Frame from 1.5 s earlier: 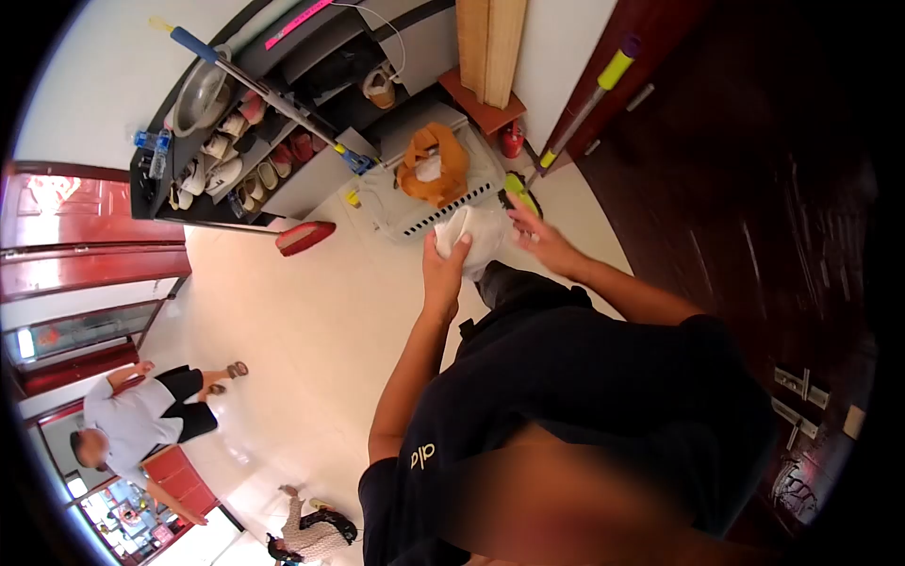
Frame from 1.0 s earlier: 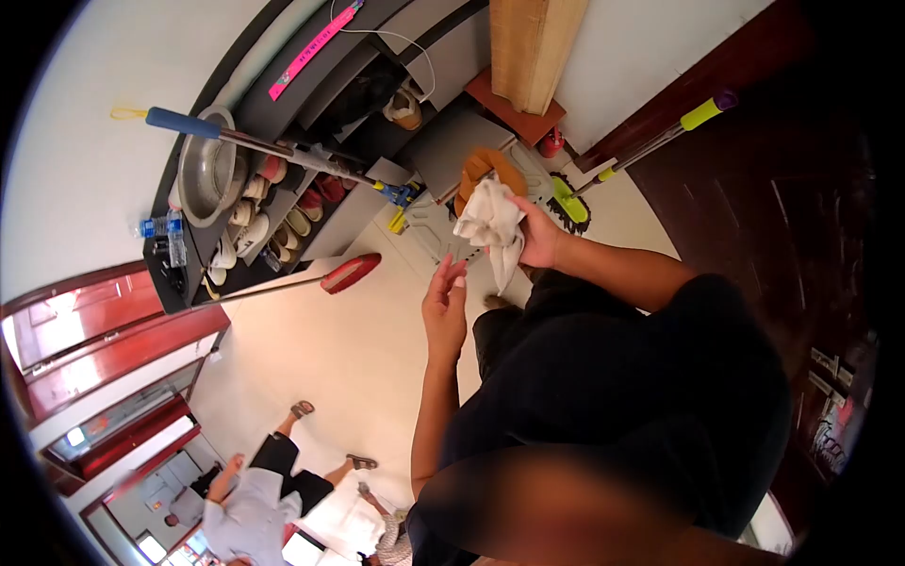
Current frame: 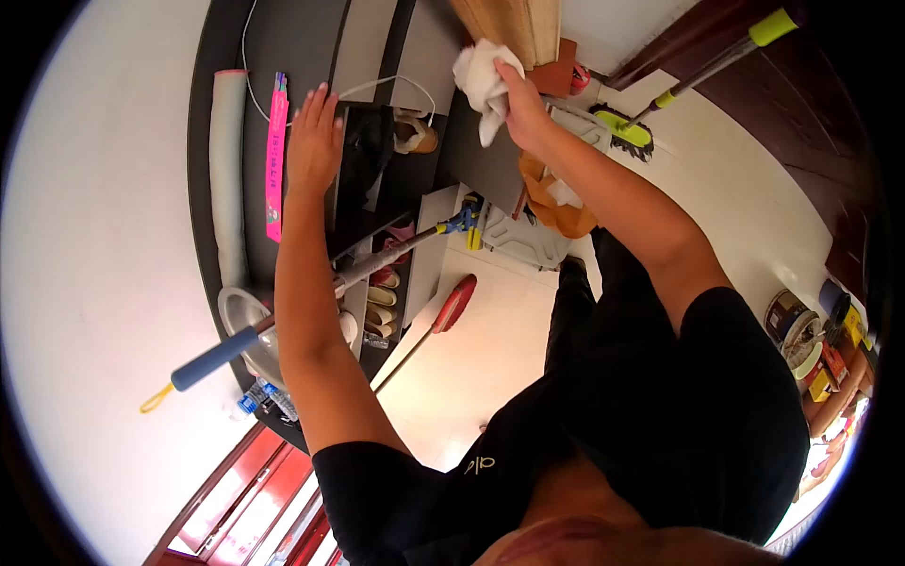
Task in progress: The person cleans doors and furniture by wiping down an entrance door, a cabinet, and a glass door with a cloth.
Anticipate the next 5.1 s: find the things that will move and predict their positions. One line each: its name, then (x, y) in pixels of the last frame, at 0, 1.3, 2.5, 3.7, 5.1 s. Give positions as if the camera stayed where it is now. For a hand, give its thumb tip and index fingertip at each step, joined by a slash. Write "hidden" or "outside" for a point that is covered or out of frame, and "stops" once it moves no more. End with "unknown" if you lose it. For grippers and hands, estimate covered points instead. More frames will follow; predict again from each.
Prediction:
white cleaning cloth: (485, 82) outside (395, 58) (443, 30) (456, 118)
left hand: (335, 119)/(336, 95) (331, 124)/(333, 121) stops
right hand: (496, 61)/(486, 64) outside (404, 50)/(403, 31) (425, 1)/outside (461, 99)/(460, 85)

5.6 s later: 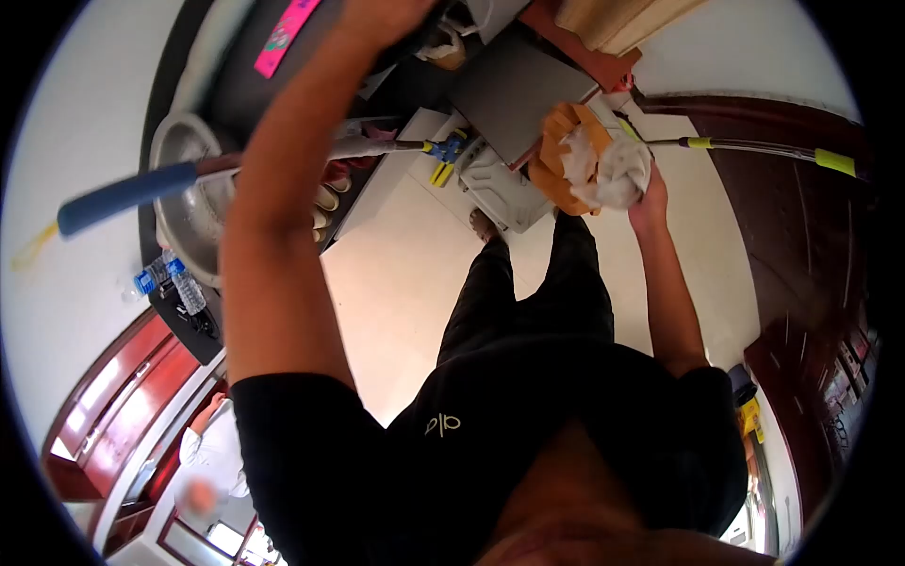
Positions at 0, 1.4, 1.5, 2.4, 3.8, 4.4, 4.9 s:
white cleaning cloth: (619, 170) (346, 379) (322, 386) (226, 394) (160, 354) (157, 335) (157, 350)
left hand: outside (352, 393)/(349, 360) (327, 396)/(327, 366) (230, 398)/(229, 383) (173, 354)/(166, 348) (159, 346)/(162, 342) (152, 353)/(154, 345)
right hand: (648, 158)/(633, 145) (345, 394)/(339, 364) (323, 407)/(315, 373) (226, 400)/(218, 392) (147, 358)/(149, 357) (137, 333)/(134, 322) (154, 349)/(157, 342)

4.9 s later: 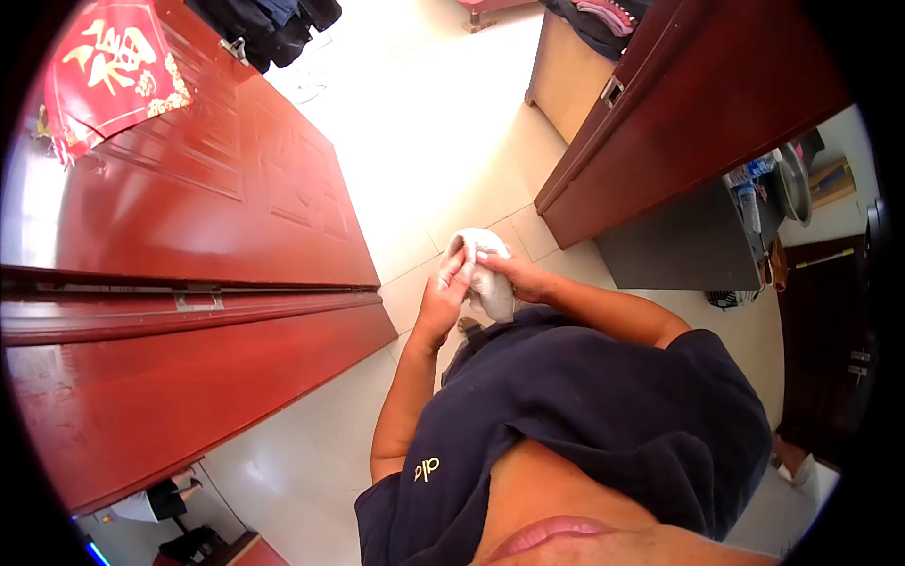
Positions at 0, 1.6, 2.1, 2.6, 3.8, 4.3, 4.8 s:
white cleaning cloth: (481, 269) (640, 98) (618, 130) (495, 229) hidden (145, 427) (72, 360)
left hand: (467, 263)/(475, 250) (445, 297)/(451, 291) (463, 277)/(471, 272) (373, 336)/(371, 323) unknown
right hand: (479, 257)/(464, 252) (658, 101)/(651, 91) (639, 159)/(636, 141) (498, 229)/(493, 228) unknown

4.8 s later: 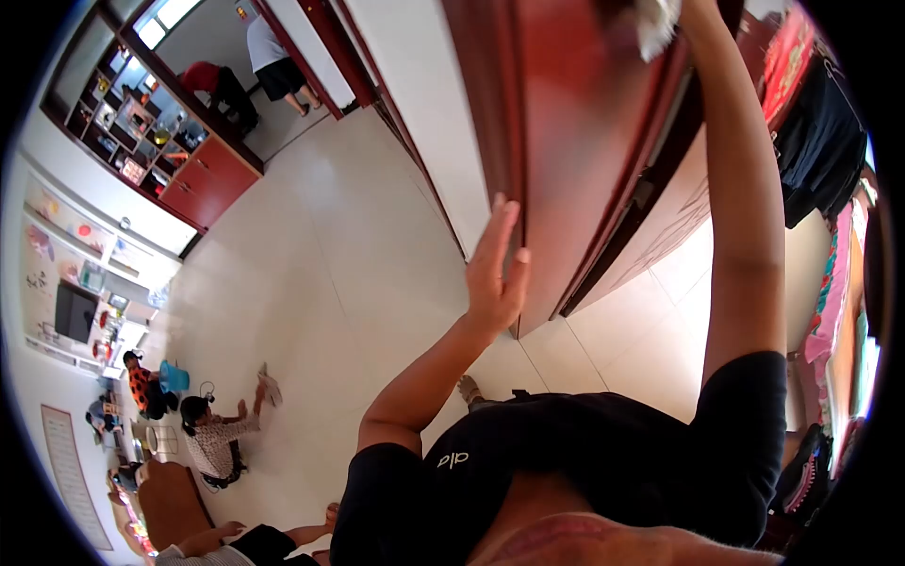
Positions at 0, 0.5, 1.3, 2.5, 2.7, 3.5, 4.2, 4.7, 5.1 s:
white cleaning cloth: (656, 24) (545, 280) (578, 188) (319, 154) (324, 133) (375, 48) (361, 44) stops
red-framed glass sliding door: hidden (392, 77) (392, 77) (392, 77) (392, 77) (390, 37) (368, 7) (356, 4) outside
left hand: (520, 251)/(505, 206) (434, 299)/(444, 272) (395, 235)/(407, 229) (313, 150)/(327, 153) (321, 130)/(335, 133) (373, 55)/(371, 44) (363, 45)/(361, 33) stops

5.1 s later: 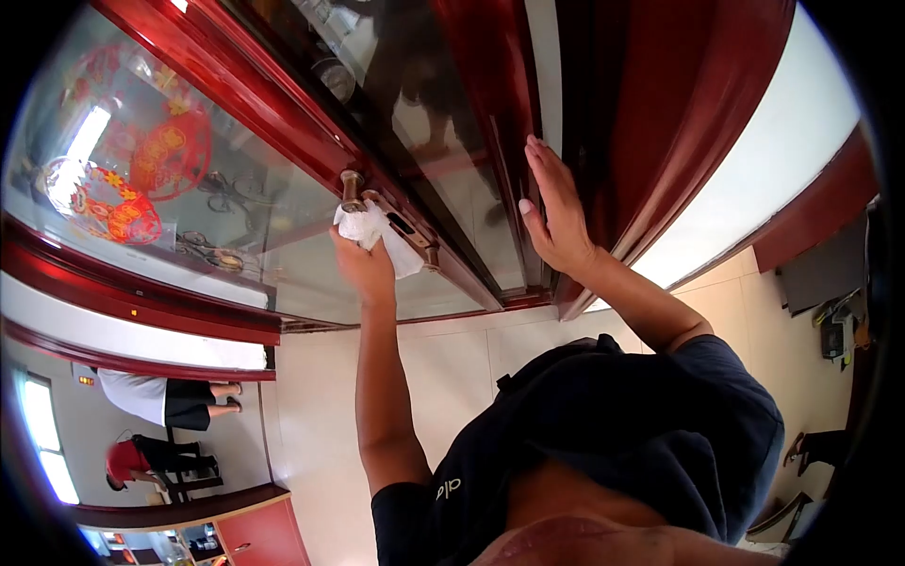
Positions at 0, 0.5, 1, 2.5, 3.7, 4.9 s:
white cleaning cloth: (372, 232) (392, 226) (410, 207) (294, 140) (295, 103) hidden
red-framed glass sliding door: (226, 198) (217, 194) (277, 201) (266, 124) stops
left hand: (376, 225)/(344, 218) (398, 224)/(361, 208) (431, 219)/(387, 192) (290, 140)/(246, 114) (266, 16)/outside unknown
right hand: (530, 201)/(530, 148) (557, 212)/(554, 159) (475, 215)/(448, 169) (459, 166)/(452, 134) (490, 165)/(480, 132) (515, 156)/(524, 116)

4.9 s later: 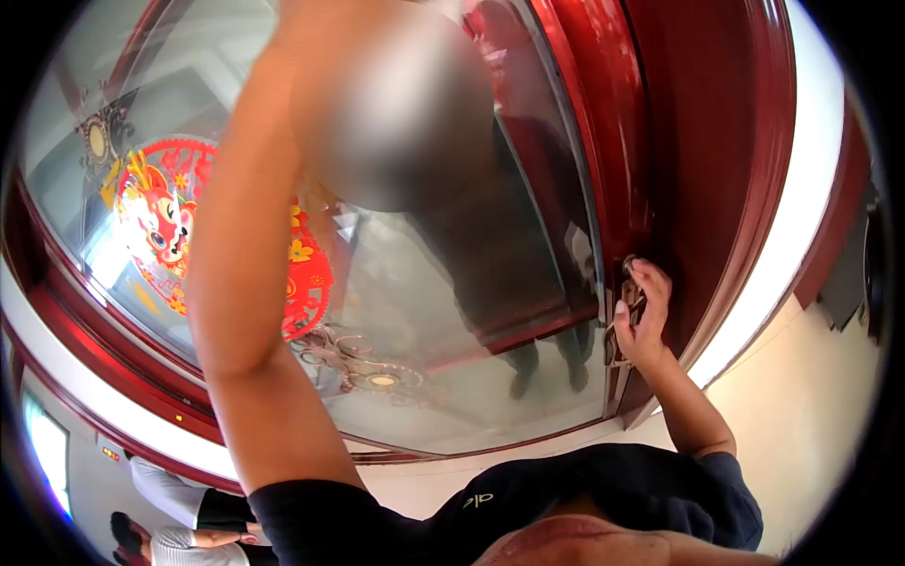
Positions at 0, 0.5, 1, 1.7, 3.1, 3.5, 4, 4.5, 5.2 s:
white cleaning cloth: hidden hidden (120, 183) (126, 277) (192, 338) (295, 362) (248, 295) (364, 282) (534, 380)

